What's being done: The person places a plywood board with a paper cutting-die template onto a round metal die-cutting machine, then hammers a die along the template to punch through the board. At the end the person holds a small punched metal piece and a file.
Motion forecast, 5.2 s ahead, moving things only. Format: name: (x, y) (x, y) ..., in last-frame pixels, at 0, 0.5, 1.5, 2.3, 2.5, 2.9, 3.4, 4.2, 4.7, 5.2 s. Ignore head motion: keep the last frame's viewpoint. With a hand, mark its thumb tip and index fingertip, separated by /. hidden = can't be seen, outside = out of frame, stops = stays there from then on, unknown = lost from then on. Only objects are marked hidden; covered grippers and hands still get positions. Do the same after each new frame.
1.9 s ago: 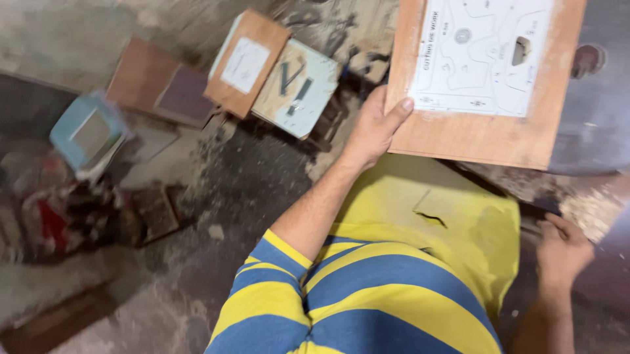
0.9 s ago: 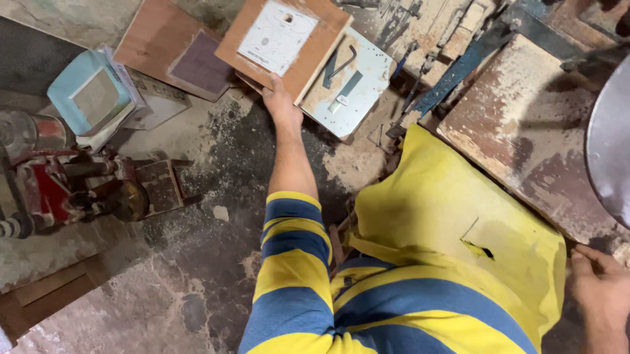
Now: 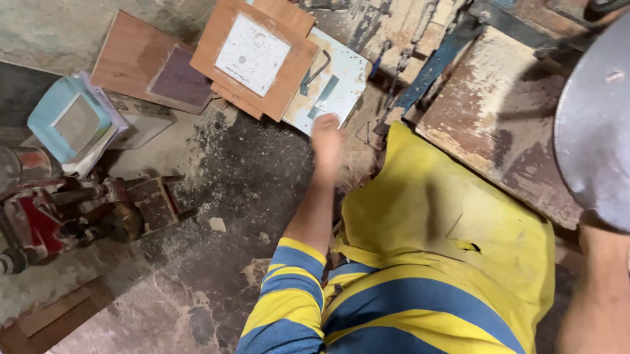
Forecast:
slim metal bar tool with clamp head: hidden hidden hidden (491, 190) (472, 181) (457, 181) (445, 142) (456, 146) (457, 158) (434, 178)
left hand: (340, 118)/(338, 113) (585, 130)/(587, 105) (582, 87)/(594, 83) (478, 150)/(477, 146) (458, 153)/(459, 156) (405, 145)/(408, 145) (346, 163)/(348, 162) (369, 169)/(365, 168) (370, 163)/(370, 160) (362, 170)/(362, 171)
right hand: (581, 185)/(581, 181) (595, 124)/(590, 117) (617, 135)/(614, 125) (525, 163)/(527, 160) (490, 157)/(486, 148) (474, 158)/(461, 145) (468, 124)/(478, 120) (488, 132)/(495, 133) (467, 169)/(485, 159) (439, 196)/(455, 192)

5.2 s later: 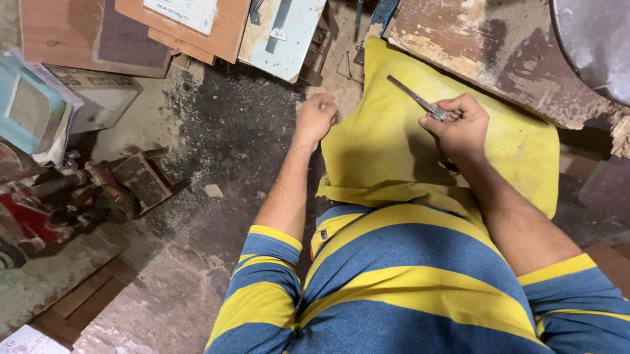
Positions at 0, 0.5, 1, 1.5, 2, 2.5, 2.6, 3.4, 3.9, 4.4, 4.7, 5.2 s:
slim metal bar tool with clamp head: (417, 98) (432, 85) (412, 107) (420, 91) (423, 105) (418, 97) (404, 102) (460, 111) (445, 119) (414, 121) (435, 105) (415, 118)
left hand: (337, 104)/(337, 105) (332, 103)/(333, 104) (325, 110)/(326, 109) (329, 108)/(329, 108) (326, 111)/(326, 111) (327, 108)/(326, 108) (329, 109)/(328, 109) (323, 110)/(324, 111) (328, 106)/(328, 106) (328, 108)/(328, 107) (325, 109)/(325, 110) (346, 146)/(345, 138)
right hand: (424, 119)/(442, 110) (443, 107)/(450, 100) (428, 148)/(416, 139) (436, 101)/(453, 91) (437, 125)/(455, 115) (453, 89)/(454, 97) (437, 88)/(437, 98) (492, 101)/(489, 108) (461, 131)/(474, 120) (438, 133)/(452, 120) (447, 122)/(462, 111) (436, 121)/(449, 109)

